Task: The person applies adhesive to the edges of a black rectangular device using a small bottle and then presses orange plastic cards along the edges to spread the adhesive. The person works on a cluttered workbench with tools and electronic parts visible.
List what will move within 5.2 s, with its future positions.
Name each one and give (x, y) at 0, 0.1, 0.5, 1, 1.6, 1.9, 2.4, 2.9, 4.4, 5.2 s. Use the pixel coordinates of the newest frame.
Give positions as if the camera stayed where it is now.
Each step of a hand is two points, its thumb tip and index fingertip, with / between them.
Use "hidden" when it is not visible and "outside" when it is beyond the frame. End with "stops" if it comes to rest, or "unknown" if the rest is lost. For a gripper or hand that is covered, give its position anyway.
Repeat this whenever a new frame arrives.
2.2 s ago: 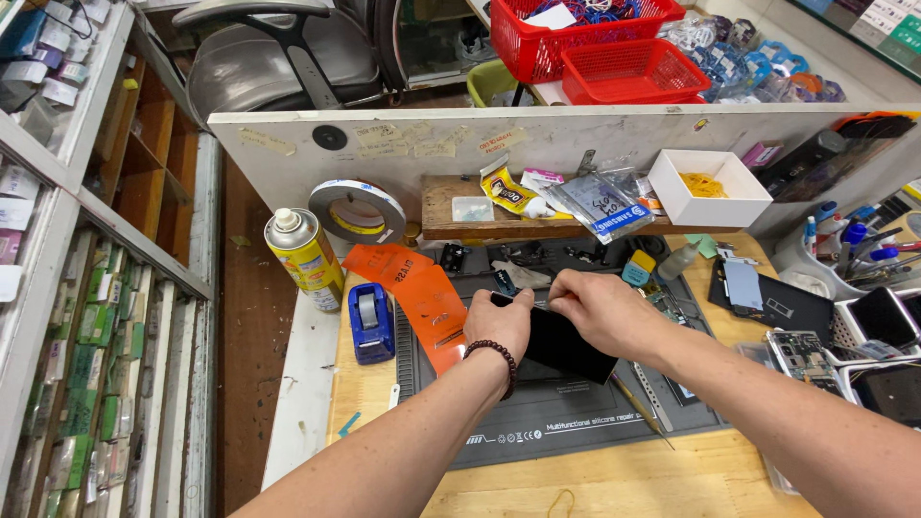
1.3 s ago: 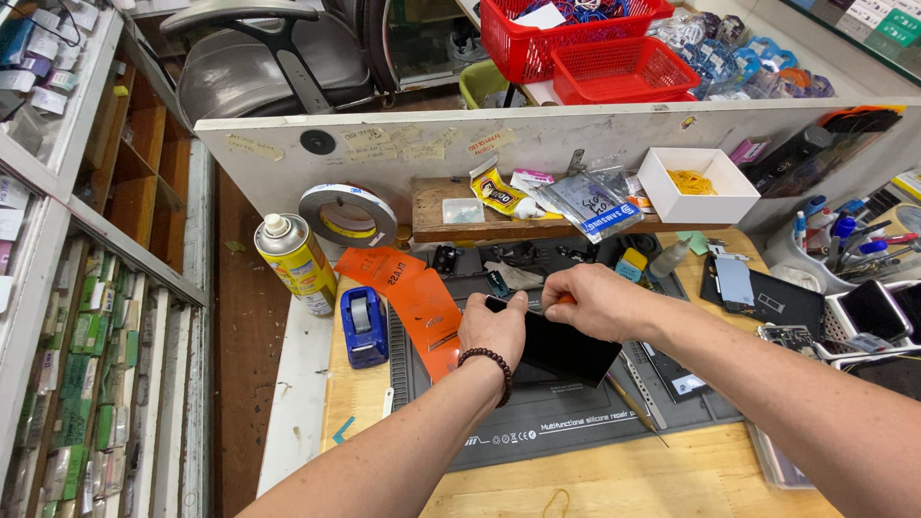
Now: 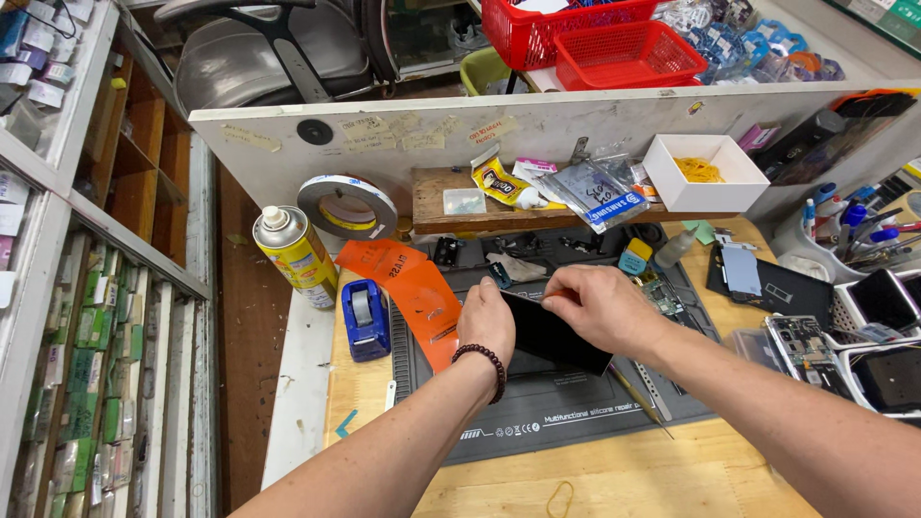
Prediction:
small translucent needle-tip bottle: (673, 249) (673, 249) (673, 249) (673, 249) (673, 249) (673, 249) (673, 249) (673, 249) (541, 296) (559, 302)
small orange-handled blade: hidden hidden hidden (530, 283) (524, 284) (522, 283) (507, 276) (534, 278) stops
left hand: (484, 276)/(493, 294) (483, 278)/(492, 295) (481, 277)/(492, 290) (482, 278)/(494, 293) (480, 281)/(498, 293) (479, 279)/(496, 292) (484, 287)/(497, 289) (509, 291)/(501, 286) (498, 283)/(496, 284) (497, 285)/(497, 289)
right hand: (548, 303)/(554, 299) (544, 303)/(552, 299) (525, 296)/(533, 290) (523, 296)/(524, 285) (515, 293)/(519, 284) (512, 291)/(517, 287) (498, 289)/(499, 277) (679, 271)/(695, 254) (536, 310)/(538, 285) (555, 315)/(557, 293)

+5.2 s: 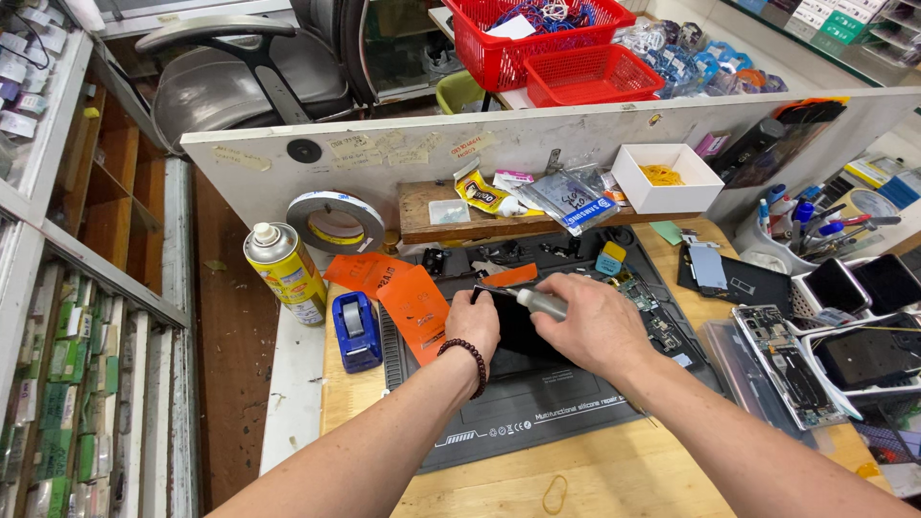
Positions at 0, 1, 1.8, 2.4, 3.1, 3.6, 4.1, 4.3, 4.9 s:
black phone screen panel: (524, 331) (531, 334) (519, 358) (529, 349) (549, 336) stops
small translucent needle-tip bottle: (544, 304) (652, 251) stops
small orange-handled blade: (509, 275) (509, 275) (509, 275) (553, 310) (586, 297) (591, 301) hidden hidden hidden
orange plastic card with black lettering: (417, 311) (417, 311) (441, 277) (477, 273) (528, 250) (537, 241) stops
left hand: (483, 293)/(484, 297) (475, 299)/(477, 300) (502, 292)/(489, 291) (549, 365)/(492, 317) (559, 413)/(536, 314) (561, 409)/(531, 310) stops
right hand: (541, 317)/(541, 296) (637, 263)/(660, 252) (547, 370)/(556, 365) (533, 298)/(546, 295) (572, 287)/(575, 289) (578, 290)/(580, 297) (579, 290)/(583, 302) (578, 290)/(582, 303) (577, 301)/(580, 312)

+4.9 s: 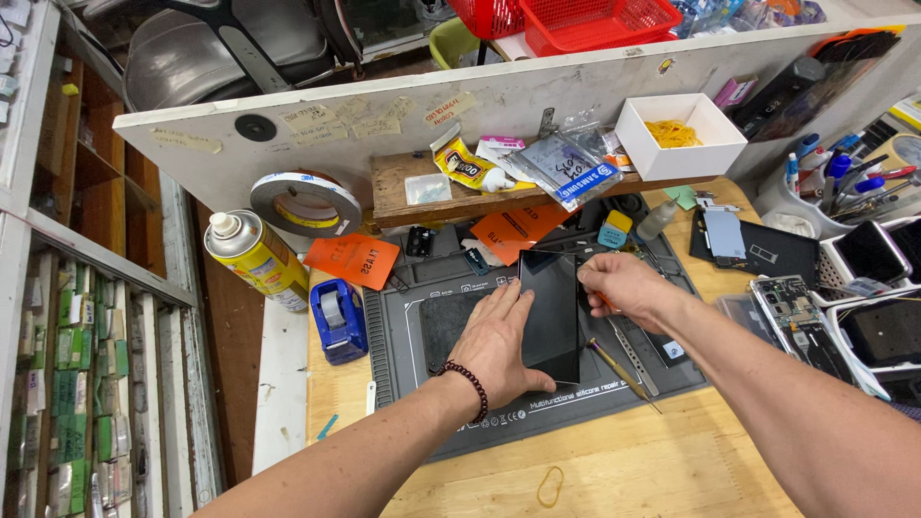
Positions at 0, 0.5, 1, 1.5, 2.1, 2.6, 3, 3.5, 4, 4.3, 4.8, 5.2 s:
black phone screen panel: (548, 317) (549, 317) (548, 316) (548, 315) (547, 296) stops
small orange-handled blade: hidden (601, 298) hidden hidden hidden hidden hidden hidden hidden hidden hidden (599, 349)
left hand: (551, 393)/(524, 292) (549, 391)/(523, 291) (550, 391)/(523, 293) (550, 391)/(524, 291) (555, 365)/(525, 266) stops
right hand: (579, 274)/(582, 286) (584, 269)/(584, 278) (578, 272)/(583, 285) (578, 292)/(584, 308) (575, 280)/(576, 288) (574, 282)/(578, 292) (572, 283)/(578, 296) (574, 300)/(580, 311) (575, 315)/(585, 324) (575, 325)/(584, 336) (574, 340)/(585, 349) (584, 344)/(585, 351)

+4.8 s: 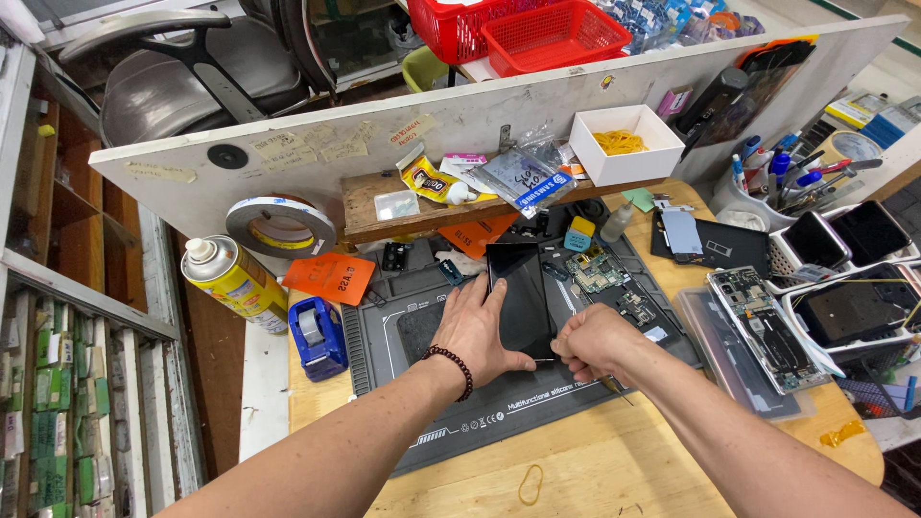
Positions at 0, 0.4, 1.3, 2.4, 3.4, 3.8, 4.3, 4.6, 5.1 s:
black phone screen panel: (520, 302) (520, 300) (521, 302) (504, 301) (461, 303) stops
small orange-handled blade: hidden (569, 348) hidden hidden (594, 332) stops
orange plastic card with black lettering: (476, 232) (476, 232) (476, 232) (476, 232) (557, 278) (553, 282) (545, 282) stops
left hand: (531, 373)/(498, 280) (531, 371)/(495, 279) (533, 372)/(497, 280) (515, 351)/(490, 275) (475, 316)/(479, 278) (479, 308)/(489, 278) (475, 316)/(492, 289) stops
right hand: (552, 344)/(563, 352) (560, 347)/(562, 354) (543, 278)/(549, 289) (555, 301)/(547, 297) (547, 272)/(544, 261) (532, 279)/(526, 267) (531, 288)/(524, 276) (536, 290)/(531, 271) (531, 282)/(524, 270)

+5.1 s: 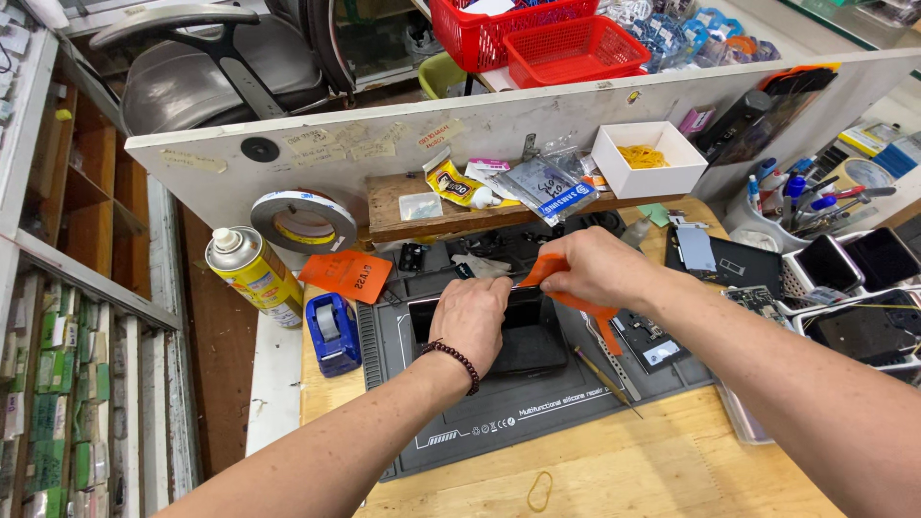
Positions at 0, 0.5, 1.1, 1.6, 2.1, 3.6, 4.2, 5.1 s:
orange plastic card with black lettering: (571, 286) (576, 293) (574, 301) (557, 284) (563, 275) (549, 281) (561, 290) (554, 287)
left hand: (489, 314)/(506, 291) (509, 320)/(512, 282) (509, 308)/(516, 289) (518, 302)/(520, 284) (523, 281)/(520, 275) (518, 285)/(515, 279) (530, 292)/(527, 287) (522, 294)/(519, 290)
right hand: (546, 289)/(540, 277) (546, 291)/(541, 274) (550, 294)/(549, 289) (551, 296)/(550, 288) (548, 299)/(550, 289) (544, 295)/(550, 287) (549, 303)/(551, 297) (545, 303)/(548, 296)

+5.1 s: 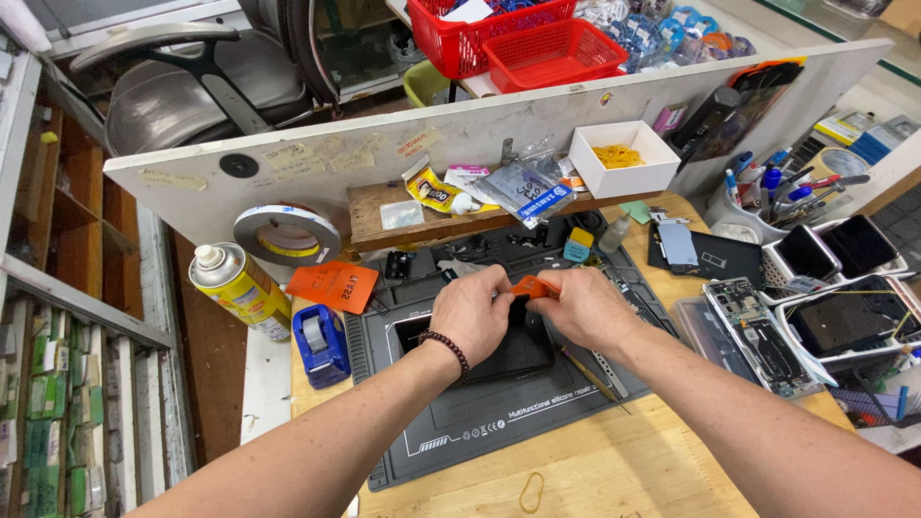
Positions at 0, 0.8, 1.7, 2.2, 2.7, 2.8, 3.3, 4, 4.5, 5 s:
small translucent needle-tip bottle: (613, 235) (613, 235) (635, 235) (581, 279) (562, 275) (563, 273) (563, 274) (646, 274) (620, 233) (616, 236)
left hand: (508, 297)/(504, 294) (509, 289)/(505, 286) (490, 331)/(490, 272) (488, 329)/(487, 279) (490, 330)/(487, 283) (490, 329)/(487, 282) (489, 329)/(486, 283) (488, 330)/(487, 279) (487, 334)/(490, 296) (497, 310)/(490, 290)
right hand: (531, 306)/(534, 299) (533, 315)/(531, 287) (621, 243)/(636, 234) (566, 292)/(572, 264) (549, 281)/(554, 261) (550, 280)/(555, 259) (545, 278)/(553, 267) (644, 271)/(644, 258) (612, 240)/(631, 222) (615, 253)/(612, 260)

